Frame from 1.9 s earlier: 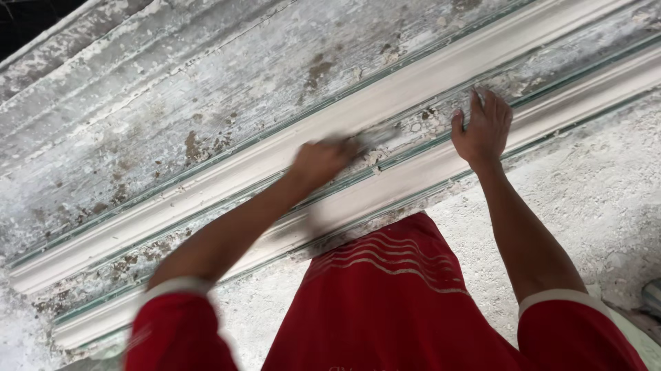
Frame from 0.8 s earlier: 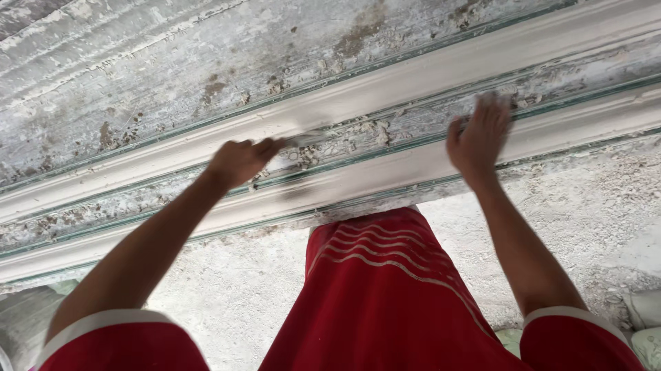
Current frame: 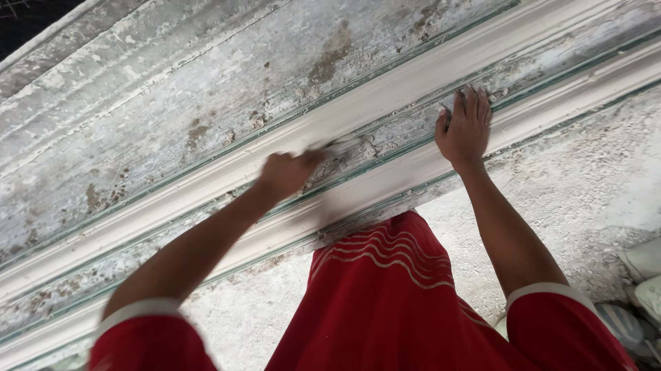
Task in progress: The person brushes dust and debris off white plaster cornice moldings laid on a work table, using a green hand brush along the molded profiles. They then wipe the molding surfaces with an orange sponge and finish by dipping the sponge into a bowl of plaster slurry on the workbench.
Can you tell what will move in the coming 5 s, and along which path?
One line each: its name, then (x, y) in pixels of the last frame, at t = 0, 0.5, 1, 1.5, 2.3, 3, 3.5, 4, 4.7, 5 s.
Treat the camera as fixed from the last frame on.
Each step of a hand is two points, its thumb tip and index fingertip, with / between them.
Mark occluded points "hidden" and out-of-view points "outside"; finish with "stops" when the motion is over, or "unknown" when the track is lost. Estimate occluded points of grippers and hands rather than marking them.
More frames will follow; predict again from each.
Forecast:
putty knife with purple handle: (330, 147) (344, 144) (419, 98) (390, 122) (439, 109) (466, 99) (454, 98) (506, 76) (493, 82) (508, 77)
long white plaster cornice molding: (284, 144) (284, 144) (284, 144) (284, 144) (284, 144) (284, 144) (284, 144) (284, 144) (387, 94) (388, 91)
left hand: (307, 167)/(324, 148) (316, 161)/(332, 143) (396, 122)/(411, 108) (358, 139)/(372, 121) (408, 125)/(427, 105) (460, 127)/(466, 109) (441, 122)/(446, 108) (484, 101)/(484, 91) (491, 100)/(488, 95) (512, 94)/(509, 78)
right hand: (445, 110)/(458, 91) (444, 113)/(461, 92) (451, 127)/(458, 105) (552, 64)/(568, 39) (547, 68)/(564, 43) (548, 66)/(565, 41) (588, 46)/(600, 22) outside outside outside

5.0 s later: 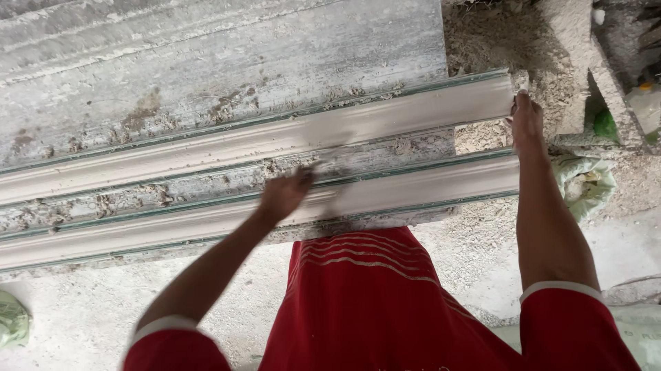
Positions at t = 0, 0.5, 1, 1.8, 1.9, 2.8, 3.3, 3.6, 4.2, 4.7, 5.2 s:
putty knife with purple handle: (318, 165) (302, 178) (253, 178) (446, 133) (475, 125) (386, 15) (410, 35) (443, 50) (432, 34) (282, 206) (166, 289)
long white plaster cornice molding: (186, 155) (193, 153) (186, 140) (204, 136) (204, 136) (187, 140) (193, 156) (172, 159) stops
left hand: (317, 180)/(321, 166) (281, 194)/(300, 185) (232, 192)/(251, 182) (418, 150)/(434, 135) (449, 142)/(465, 122) (386, 22)/(392, 16) (384, 54)/(394, 46) (413, 57)/(426, 53) (404, 47)/(416, 30) (285, 228)/(271, 216) (179, 301)/(167, 294)
right hand: (523, 86)/(512, 103) (540, 78)/(522, 90) (525, 49)/(520, 61) (513, 138)/(525, 127) (511, 139)/(524, 131) (493, 95)/(473, 92) (511, 138)/(476, 127) (503, 145)/(478, 153) (477, 147)/(475, 138) (360, 168)/(367, 169) (216, 229)/(223, 226)

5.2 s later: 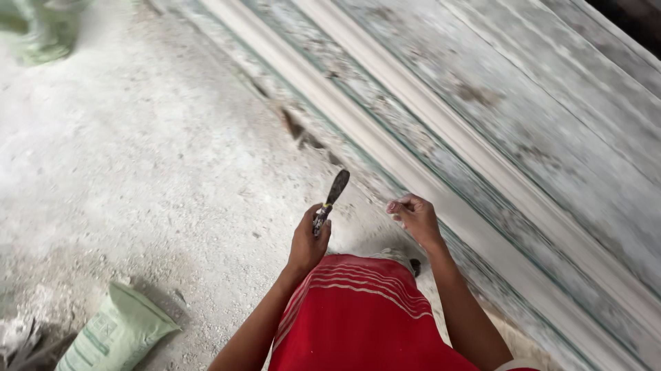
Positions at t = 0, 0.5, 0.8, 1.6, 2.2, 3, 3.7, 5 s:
putty knife with purple handle: (329, 202) (239, 142) (183, 73) outside outside outside outside outside
left hand: (328, 221)/(322, 205) (252, 165)/(243, 154) (197, 91)/(195, 87) outside outside outside outside outside
right hand: (392, 204)/(392, 206) (306, 146)/(309, 155) (239, 81)/(241, 87) (190, 12)/(195, 23) (180, 26)/(187, 35) (178, 38)/(188, 45) outside outside

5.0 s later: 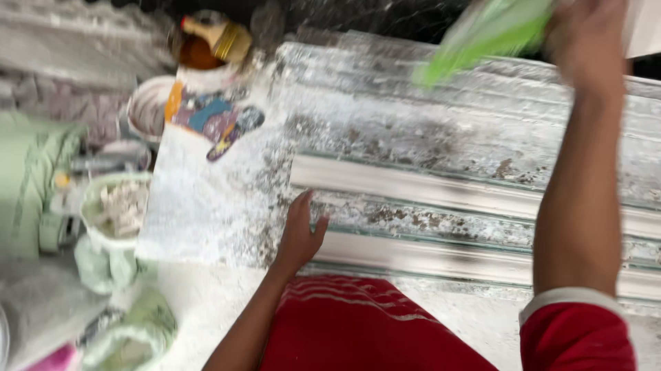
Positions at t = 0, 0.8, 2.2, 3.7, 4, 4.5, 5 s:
green hand brush: (487, 36) (377, 211) (285, 176) (453, 170) (350, 171) (378, 156) (257, 177)
left hand: (325, 217)/(311, 190) (366, 223)/(367, 221) (277, 196)/(273, 181) (431, 170)/(429, 174) (361, 163)/(350, 165) (412, 151)/(400, 143) (285, 172)/(281, 170)
right hand: (517, 41)/(502, 48) (392, 231)/(406, 220) (347, 231)/(352, 216) (487, 195)/(489, 185) (500, 191)/(500, 179) (504, 170)/(501, 161) (515, 195)/(510, 197)

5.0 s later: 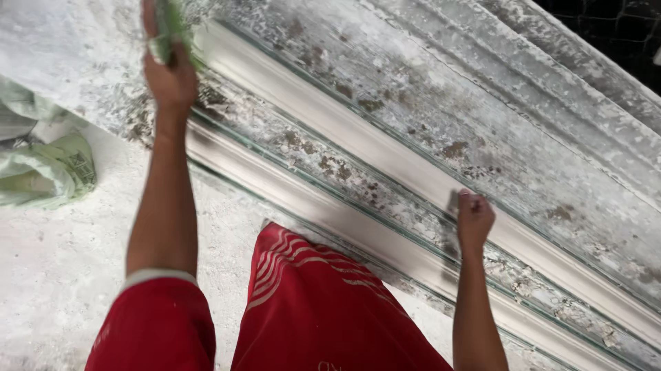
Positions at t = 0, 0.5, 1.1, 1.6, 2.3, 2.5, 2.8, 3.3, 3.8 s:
green hand brush: (168, 29) (185, 58) (188, 91) (102, 97) (191, 172) (347, 266) (246, 170) (429, 303) (420, 299)
left hand: (208, 40)/(210, 38) (210, 77)/(202, 55) (233, 113)/(235, 113) (122, 124)/(100, 95) (198, 187)/(178, 158) (339, 271)/(345, 237) (226, 184)/(228, 159) (399, 308)/(402, 272) (405, 299)/(399, 265)
right hand: (466, 188)/(461, 190) (412, 167)/(421, 153) (422, 207)/(431, 196) (372, 232)/(384, 230) (389, 287)/(390, 280) (394, 271)/(387, 260) (411, 297)/(407, 290) (479, 323)/(458, 308) (459, 302)/(436, 294)

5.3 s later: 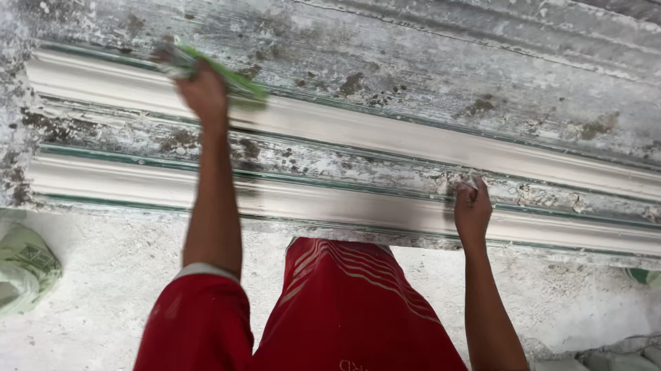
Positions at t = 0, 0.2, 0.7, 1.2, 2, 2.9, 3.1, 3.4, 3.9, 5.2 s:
green hand brush: (212, 72) (429, 145) (296, 61) (323, 48) (383, 131) (493, 186) (420, 158) (458, 211) (259, 233) (418, 234)
left hand: (242, 66)/(249, 66) (423, 119)/(412, 94) (334, 56)/(315, 49) (356, 49)/(338, 46) (390, 119)/(362, 107) (477, 195)/(473, 174) (417, 185)/(401, 168) (455, 199)/(439, 178) (293, 223)/(259, 208) (421, 251)/(402, 228)
right hand: (463, 181)/(474, 169) (455, 157)/(462, 147) (518, 177)/(526, 169) (570, 138)/(571, 124) (540, 144)/(543, 133) (496, 180)/(496, 164) (509, 174)/(509, 158) (487, 184)/(483, 170) (505, 208)/(500, 197) (536, 245)/(511, 241)

